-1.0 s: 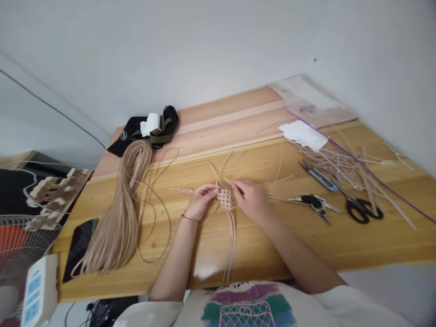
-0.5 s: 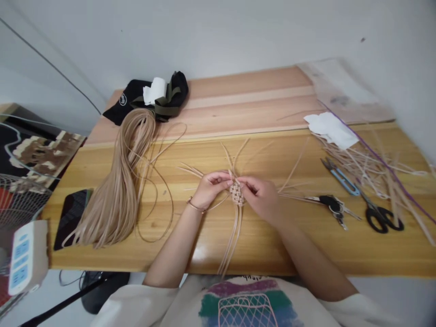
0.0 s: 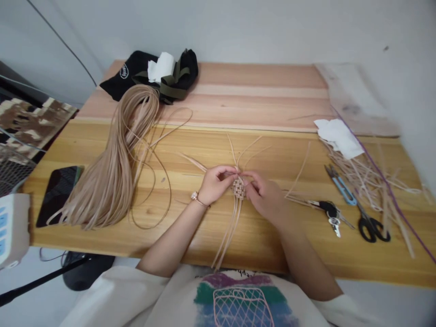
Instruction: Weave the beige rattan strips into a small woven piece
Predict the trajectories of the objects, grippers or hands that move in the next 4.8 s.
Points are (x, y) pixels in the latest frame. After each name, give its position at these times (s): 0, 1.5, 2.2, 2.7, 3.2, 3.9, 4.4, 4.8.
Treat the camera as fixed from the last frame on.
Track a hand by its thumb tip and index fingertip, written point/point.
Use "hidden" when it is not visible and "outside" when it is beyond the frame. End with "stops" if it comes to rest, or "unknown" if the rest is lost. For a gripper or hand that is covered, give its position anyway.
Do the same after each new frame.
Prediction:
small woven beige rattan piece with loose strands: (239, 188) (237, 190) (235, 186) (230, 182) (232, 185) stops
left hand: (240, 178)/(238, 174) (238, 177)/(238, 174) (234, 173)/(234, 170) (230, 167)/(225, 165) (235, 174)/(232, 169) (236, 173)/(227, 164) (236, 176)/(225, 158) (236, 177)/(219, 151)
right hand: (247, 183)/(242, 175) (238, 179)/(240, 182) (235, 174)/(240, 177) (226, 168)/(231, 168) (235, 167)/(237, 166) (235, 205)/(233, 210) (224, 168)/(216, 169) (224, 171)/(218, 173)

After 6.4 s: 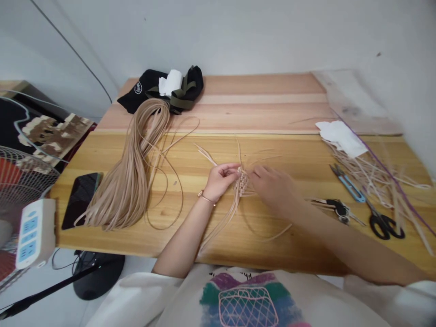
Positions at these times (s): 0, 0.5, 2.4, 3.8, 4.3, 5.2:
small woven beige rattan piece with loose strands: (242, 182) (243, 187) (242, 192) (245, 195) stops
left hand: (243, 176)/(242, 167) (244, 179)/(244, 177) (250, 183)/(244, 180) (252, 187)/(246, 183) (249, 184)/(249, 182) (251, 187)/(254, 182)
right hand: (256, 178)/(251, 179) (260, 189)/(259, 179) unknown

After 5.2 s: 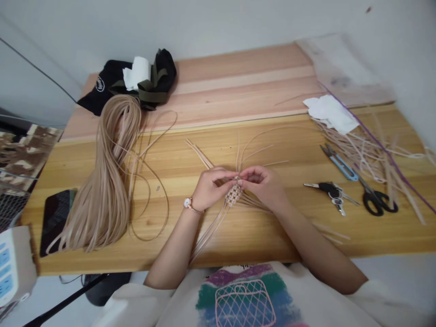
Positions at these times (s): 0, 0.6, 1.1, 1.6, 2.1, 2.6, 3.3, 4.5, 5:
right hand: (237, 183)/(241, 177) (241, 181)/(237, 171) (247, 179)/(244, 182) (246, 179)/(243, 178) (247, 177)/(243, 179) (253, 174)/(249, 175) (237, 184)/(229, 180) (237, 183)/(215, 181) (242, 167)/(242, 174)

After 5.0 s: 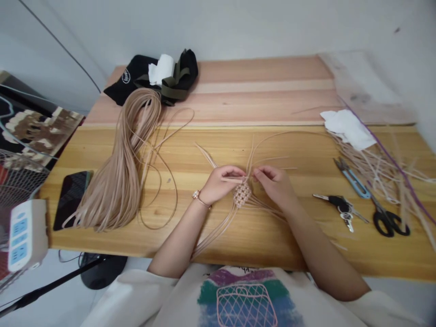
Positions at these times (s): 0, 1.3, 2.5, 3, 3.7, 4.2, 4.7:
small woven beige rattan piece with loose strands: (243, 193) (248, 194) (243, 207) (241, 200) (242, 200) (245, 207) (242, 212)
left hand: (246, 180)/(246, 177) (239, 180)/(248, 182) (217, 160)/(219, 165) (246, 184)/(239, 175) (244, 186)/(240, 181) (231, 162)/(229, 177) (222, 160)/(224, 158)
right hand: (254, 170)/(253, 177) (254, 166)/(258, 169) (236, 194)/(243, 199) (239, 182)/(244, 185) (241, 175)/(247, 181) (236, 188)/(240, 193) (235, 197)/(241, 201)

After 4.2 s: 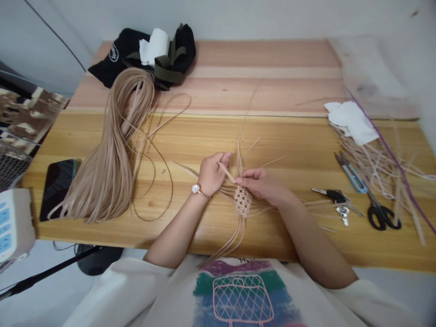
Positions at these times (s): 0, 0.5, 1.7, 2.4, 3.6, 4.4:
small woven beige rattan piece with loose strands: (243, 200) (240, 204) (247, 188) (251, 194) (249, 197) (248, 192)
left hand: (230, 153)/(227, 169) (220, 150)/(222, 149) (235, 163)/(236, 155) (250, 179)/(250, 177) (257, 177)/(251, 178) (256, 175)/(248, 174)
right hand: (234, 180)/(238, 185) (233, 190)/(239, 193) (251, 168)/(246, 171) (259, 164)/(259, 172) (258, 166)/(254, 162) (254, 173)/(247, 170)

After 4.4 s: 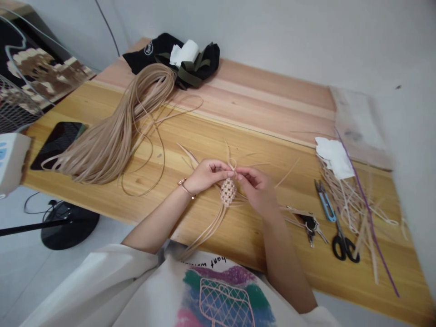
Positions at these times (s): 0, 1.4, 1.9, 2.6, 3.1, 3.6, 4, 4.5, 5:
small woven beige rattan piece with loose strands: (228, 191) (225, 187) (225, 195) (229, 199) (231, 202) (231, 205) (227, 191) stops
left hand: (238, 175)/(233, 175) (233, 168)/(227, 174) (231, 178)/(222, 185) (237, 185)/(237, 182) (234, 191)/(236, 187) (236, 193)/(235, 188) (232, 177)/(231, 174) stops
right hand: (237, 175)/(232, 172) (235, 173)/(238, 173) (236, 172)/(234, 172) (238, 172)/(241, 174) (237, 174)/(240, 175) (240, 175)/(238, 171) (237, 175)/(234, 172) (236, 176)/(233, 176) (233, 180)/(232, 181)

